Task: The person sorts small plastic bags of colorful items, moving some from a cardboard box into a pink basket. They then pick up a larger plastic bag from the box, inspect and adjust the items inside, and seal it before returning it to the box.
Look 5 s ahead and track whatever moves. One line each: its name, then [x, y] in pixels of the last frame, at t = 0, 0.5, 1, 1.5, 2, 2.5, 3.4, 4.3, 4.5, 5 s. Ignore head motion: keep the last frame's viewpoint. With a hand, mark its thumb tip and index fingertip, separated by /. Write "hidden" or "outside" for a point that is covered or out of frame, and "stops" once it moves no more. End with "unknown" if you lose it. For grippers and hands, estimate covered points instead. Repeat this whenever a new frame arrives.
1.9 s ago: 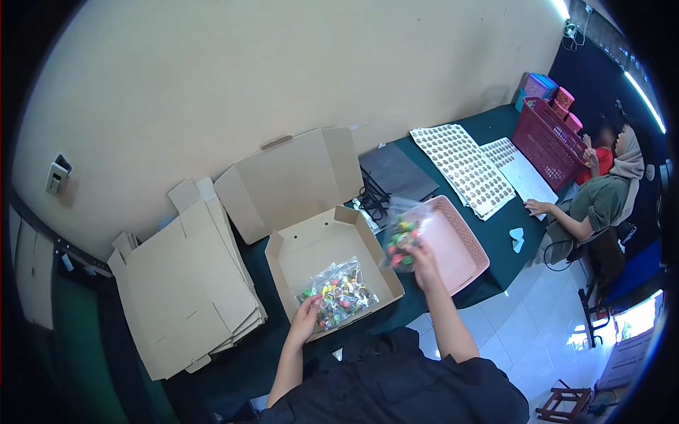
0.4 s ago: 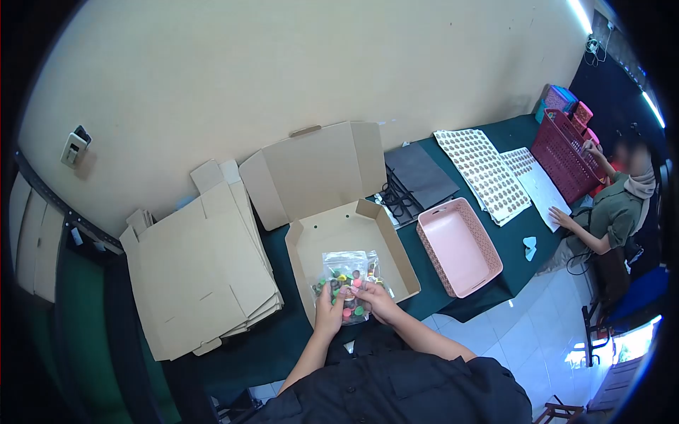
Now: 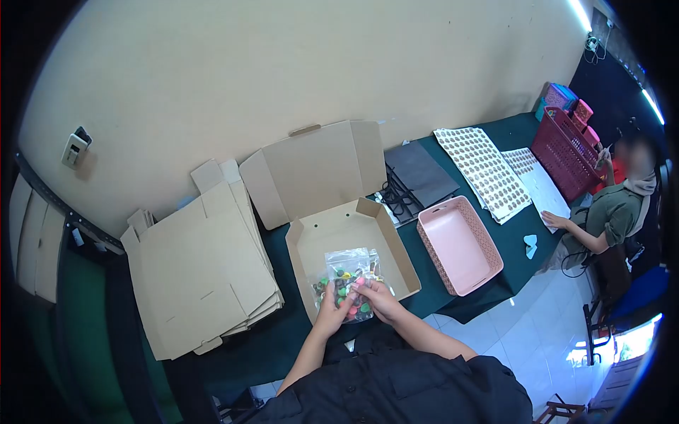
clear zip bag of colorful candies: [349, 286] [350, 288] [338, 287] [346, 291] [342, 301] [343, 301] [340, 295] [345, 307] [346, 312] [349, 291]
left hand: [352, 294]/[342, 281] [357, 301]/[343, 285] [334, 291]/[330, 284] [360, 306]/[344, 287] [331, 290]/[336, 291] [339, 296]/[339, 293] [343, 295]/[342, 283] [322, 295]/[336, 294] [318, 292]/[333, 294] [353, 311]/[343, 290]
right hand: [358, 287]/[350, 286] [354, 284]/[349, 284] [352, 282]/[343, 286] [353, 278]/[354, 276] [355, 286]/[351, 288] [353, 290]/[344, 287] [348, 283]/[350, 265] [354, 288]/[339, 285] [351, 289]/[335, 286] [364, 273]/[357, 272]

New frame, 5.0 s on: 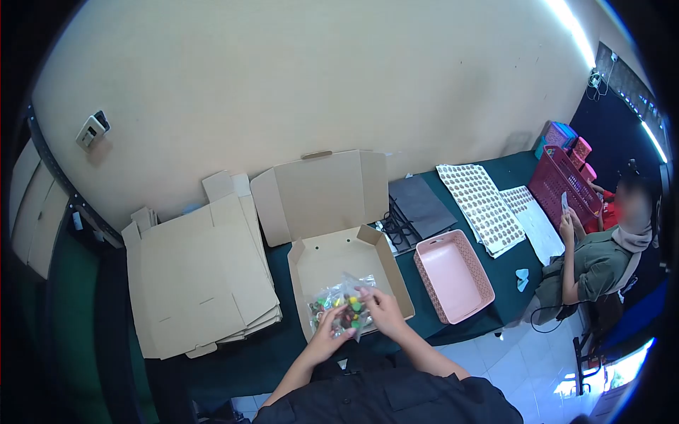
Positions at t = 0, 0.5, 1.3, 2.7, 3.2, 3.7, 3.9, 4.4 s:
clear zip bag of colorful candies: [348, 310] [337, 308] [346, 320] [328, 312] [327, 314] [327, 314] [327, 314] hidden
clear zip bag of colorful candies: [366, 292] [366, 292] [366, 292] [366, 292] [375, 297] [378, 299] stops
left hand: [351, 330]/[342, 309] [334, 312]/[333, 305] [351, 324]/[343, 310] [348, 328]/[350, 320] [351, 334]/[350, 324] unknown
right hand: [365, 294]/[358, 293] [340, 312]/[336, 309] [353, 306]/[347, 307] [390, 296]/[393, 272] [381, 297]/[383, 287] [384, 304]/[386, 305] [383, 301]/[388, 299] [362, 304]/[369, 303]

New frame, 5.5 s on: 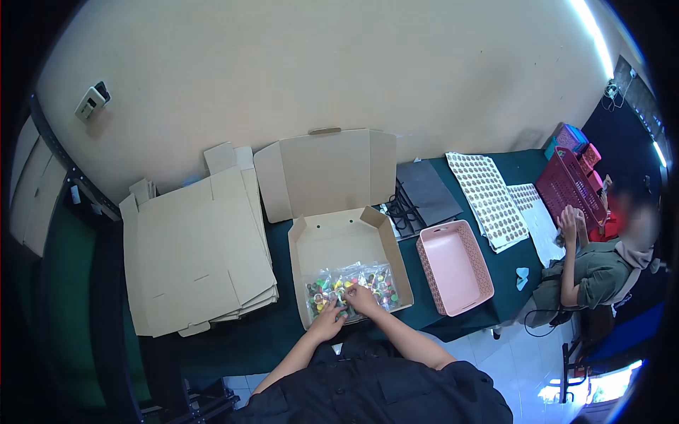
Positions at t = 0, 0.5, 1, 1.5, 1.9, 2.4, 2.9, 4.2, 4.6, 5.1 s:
right hand: [345, 295]/[349, 293] [351, 290]/[358, 288] [335, 298]/[337, 296] [352, 291]/[354, 283] [360, 289]/[362, 280] [372, 285]/[379, 277] [371, 285]/[376, 277] [341, 288]/[342, 280] [335, 286]/[338, 285] [338, 281]/[336, 282]

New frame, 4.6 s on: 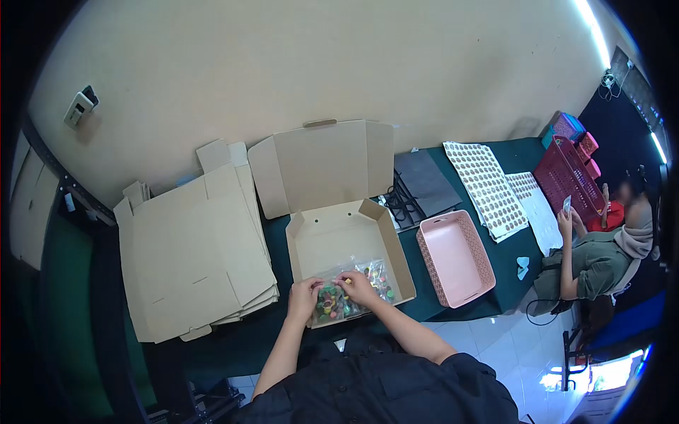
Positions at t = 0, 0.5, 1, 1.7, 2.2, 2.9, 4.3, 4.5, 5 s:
clear zip bag of colorful candies: [330, 300] [330, 297] [332, 296] [333, 286] [334, 286] [326, 292] [332, 290] [332, 290] hidden
clear zip bag of colorful candies: hidden hidden hidden hidden hidden [457, 276] [466, 262] [454, 252] [341, 276]
left hand: [320, 287]/[322, 282] [312, 279]/[315, 274] [317, 281]/[325, 282] [324, 284]/[327, 283] [339, 294]/[330, 286] [328, 297]/[311, 280] [331, 301]/[328, 294] [338, 298]/[337, 289] [340, 285]/[336, 281]
right hand: [337, 282]/[339, 281] [339, 276]/[337, 277] [338, 276]/[335, 281] [333, 285]/[332, 286] [337, 281]/[335, 283] [333, 286]/[334, 284] [453, 265]/[470, 266] [454, 248]/[467, 251] [347, 281]/[349, 269]

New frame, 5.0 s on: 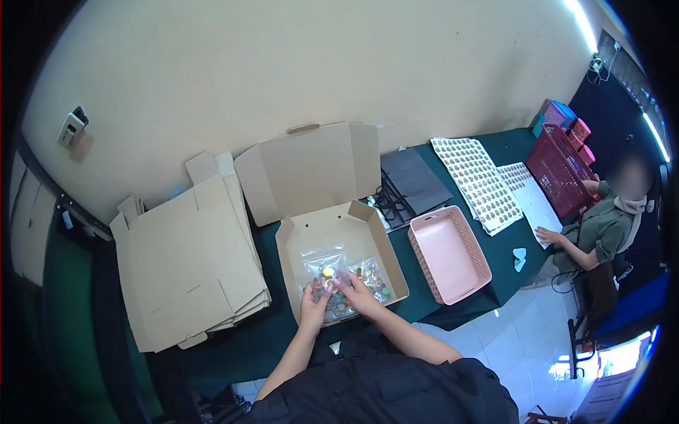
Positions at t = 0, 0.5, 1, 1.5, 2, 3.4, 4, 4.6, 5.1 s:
clear zip bag of colorful candies: [328, 279] [333, 289] [330, 290] [338, 285] [340, 302] [332, 294] [345, 276] [324, 293] [323, 295]
left hand: [328, 287]/[326, 284] [326, 290]/[326, 290] [322, 288]/[325, 289] [346, 301]/[330, 285] [333, 293]/[328, 287] [322, 291]/[322, 290] [340, 314]/[322, 282] [325, 295]/[322, 290] [315, 294]/[316, 288]
right hand: [336, 283]/[338, 271] [340, 292]/[333, 290] [344, 286]/[335, 287] [344, 280]/[337, 283] [341, 282]/[336, 281] [341, 286]/[337, 288] [363, 269]/[351, 268] [330, 296]/[328, 283] [333, 293]/[325, 285]

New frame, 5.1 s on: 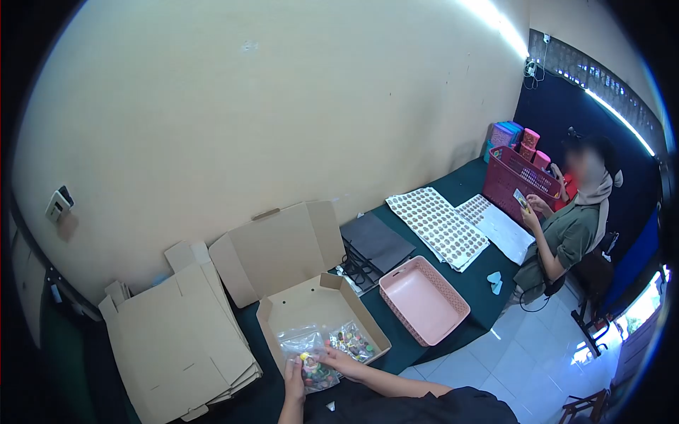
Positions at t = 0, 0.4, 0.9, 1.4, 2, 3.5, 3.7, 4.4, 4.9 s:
clear zip bag of colorful candies: [308, 359] [324, 367] [323, 356] [317, 348] [318, 366] [311, 361] [310, 357] [318, 360] [307, 360]
left hand: [301, 360]/[301, 356] [335, 378]/[323, 362] [304, 350]/[303, 345] [324, 353]/[312, 342] [303, 362]/[306, 359] [300, 360]/[306, 359] [312, 361]/[308, 358] [334, 375]/[320, 357] [296, 363]/[296, 358]
right hand: [317, 357]/[309, 352] [327, 342]/[319, 345] [333, 337]/[322, 341] [316, 347]/[317, 329] [325, 349]/[314, 352] [317, 355]/[309, 356] [317, 356]/[311, 353] [319, 350]/[315, 351] [318, 355]/[313, 356]

